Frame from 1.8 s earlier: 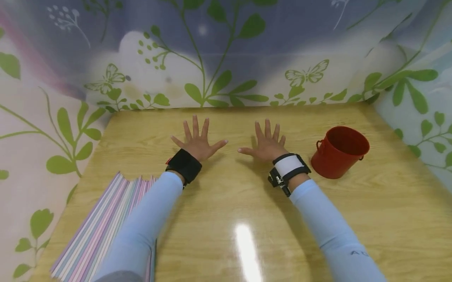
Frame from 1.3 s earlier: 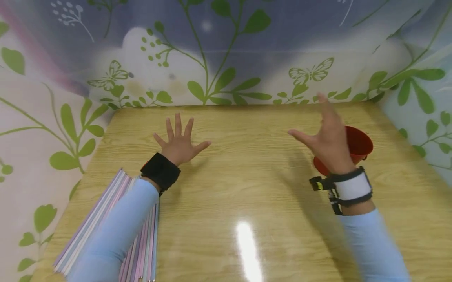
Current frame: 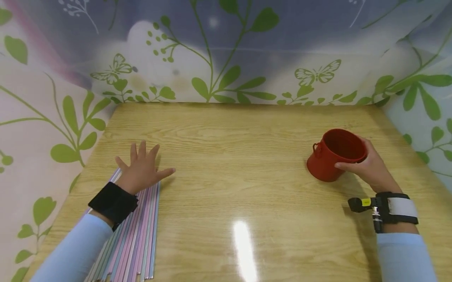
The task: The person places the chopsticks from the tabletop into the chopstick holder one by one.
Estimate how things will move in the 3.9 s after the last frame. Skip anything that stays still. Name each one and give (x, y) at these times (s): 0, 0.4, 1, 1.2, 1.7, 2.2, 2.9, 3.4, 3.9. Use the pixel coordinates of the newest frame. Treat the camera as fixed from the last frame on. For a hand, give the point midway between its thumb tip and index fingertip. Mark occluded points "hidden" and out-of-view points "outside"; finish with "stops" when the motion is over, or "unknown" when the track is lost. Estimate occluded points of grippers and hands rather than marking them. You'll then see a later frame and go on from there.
light blue chopstick: (155, 223) (155, 223) (156, 225) (156, 226) (169, 213) (272, 78) (348, 125) stops
left hand: (169, 155) (166, 175) (164, 183) (163, 185) (184, 174) (270, 60) (345, 114) (303, 127) unknown

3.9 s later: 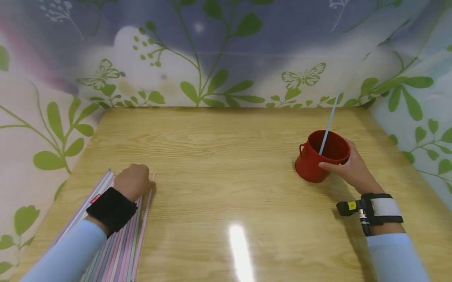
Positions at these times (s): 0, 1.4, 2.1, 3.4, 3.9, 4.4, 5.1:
pink chopstick: hidden (148, 224) (226, 100) (316, 123) (338, 126) stops
pale green chopstick: (136, 229) (136, 229) (136, 229) (136, 229) (136, 229) (127, 241) (136, 239)

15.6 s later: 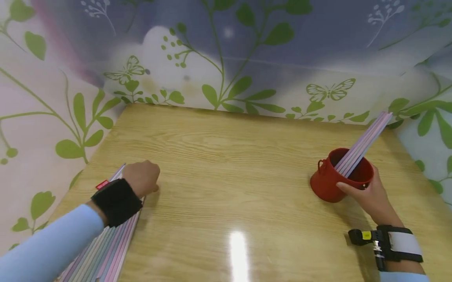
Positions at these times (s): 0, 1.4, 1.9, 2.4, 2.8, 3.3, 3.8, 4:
white chopstick: (132, 231) hidden (350, 139) (362, 142) hidden hidden hidden hidden
pink chopstick: hidden hidden (137, 231) (137, 231) (137, 231) (142, 224) (177, 195) (229, 125)

